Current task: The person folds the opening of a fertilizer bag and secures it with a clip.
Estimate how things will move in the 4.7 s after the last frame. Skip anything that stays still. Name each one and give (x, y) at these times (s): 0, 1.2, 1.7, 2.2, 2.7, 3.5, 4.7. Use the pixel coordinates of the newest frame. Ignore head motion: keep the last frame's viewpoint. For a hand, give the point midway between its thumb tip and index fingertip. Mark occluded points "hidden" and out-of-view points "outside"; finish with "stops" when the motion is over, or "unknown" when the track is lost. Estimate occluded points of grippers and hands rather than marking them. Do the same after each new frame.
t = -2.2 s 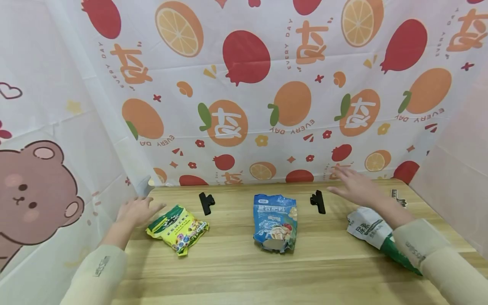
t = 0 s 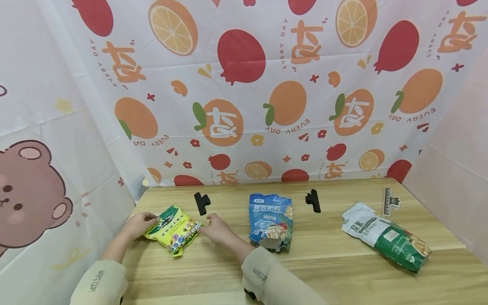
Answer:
yellow and green fertilizer bag: (174, 230) (173, 229) (174, 229) (175, 227) (177, 219) stops
right hand: (188, 224) (183, 228) (184, 230) (185, 232) (182, 228) (184, 204) (183, 206)

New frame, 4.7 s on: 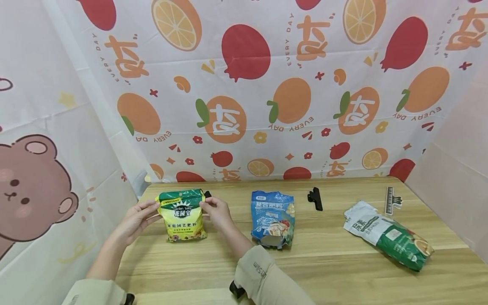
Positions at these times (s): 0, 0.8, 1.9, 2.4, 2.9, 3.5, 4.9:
left hand: (145, 206) (150, 206) (150, 208) (149, 207) (148, 199) (158, 209) (154, 211)

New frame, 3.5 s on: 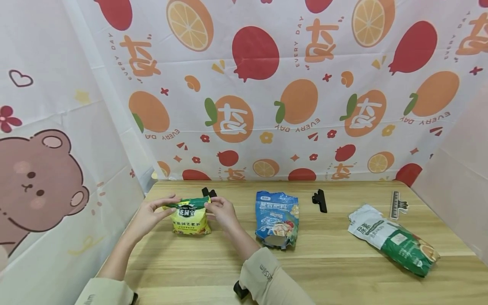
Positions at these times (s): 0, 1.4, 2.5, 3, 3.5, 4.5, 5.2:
yellow and green fertilizer bag: (190, 216) (189, 219) (190, 219) (198, 220) (207, 218) (221, 214) (223, 213)
left hand: (164, 205) (160, 207) (160, 208) (168, 208) (178, 207) (194, 203) (196, 196)
right hand: (193, 202) (189, 209) (189, 210) (199, 207) (208, 206) (222, 203) (225, 201)

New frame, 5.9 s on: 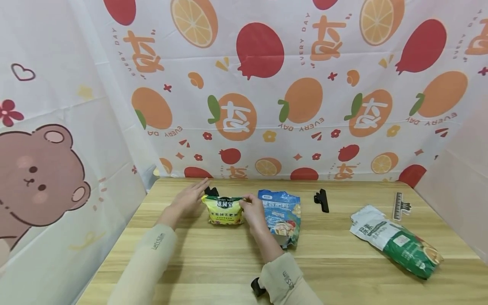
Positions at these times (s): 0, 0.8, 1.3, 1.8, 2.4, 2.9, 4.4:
black bag clip: (212, 192) (210, 195) (198, 206) (193, 210) (193, 211) (192, 205) (217, 193)
left hand: (194, 190) (196, 196) (186, 201) (182, 207) (183, 209) (178, 202) (202, 189)

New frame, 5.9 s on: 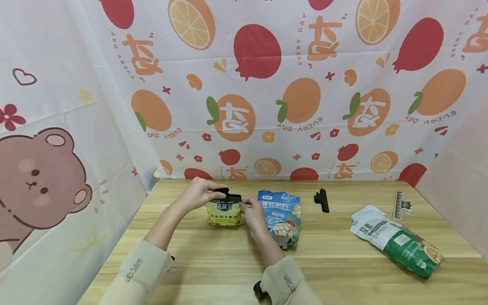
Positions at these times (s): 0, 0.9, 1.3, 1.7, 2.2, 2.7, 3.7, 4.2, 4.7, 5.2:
left hand: (214, 193) (214, 195) (214, 197) (212, 197) (210, 196) (192, 202) (191, 200) (191, 200) (187, 201) (184, 203)
right hand: (226, 203) (227, 203) (228, 203) (227, 203) (227, 203) (228, 203) (224, 209) (223, 209) (219, 211) (217, 212)

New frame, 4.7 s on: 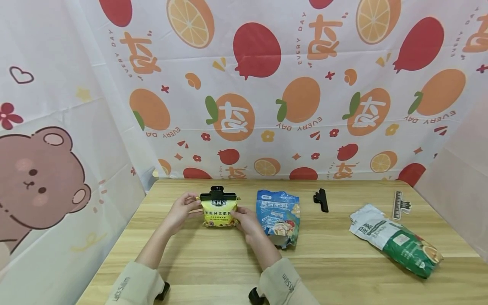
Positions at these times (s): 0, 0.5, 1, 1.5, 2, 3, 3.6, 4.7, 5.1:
yellow and green fertilizer bag: (219, 212) (216, 213) (211, 214) (206, 216) (199, 219) stops
black bag clip: (217, 195) (214, 196) (210, 196) (207, 195) (203, 200) stops
left hand: (186, 200) (182, 202) (178, 202) (176, 203) (172, 207) (175, 199) (221, 204) (247, 221) (248, 223)
right hand: (218, 210) (216, 212) (213, 214) (202, 219) (194, 225) (205, 211) (266, 185) (286, 204) (284, 206)

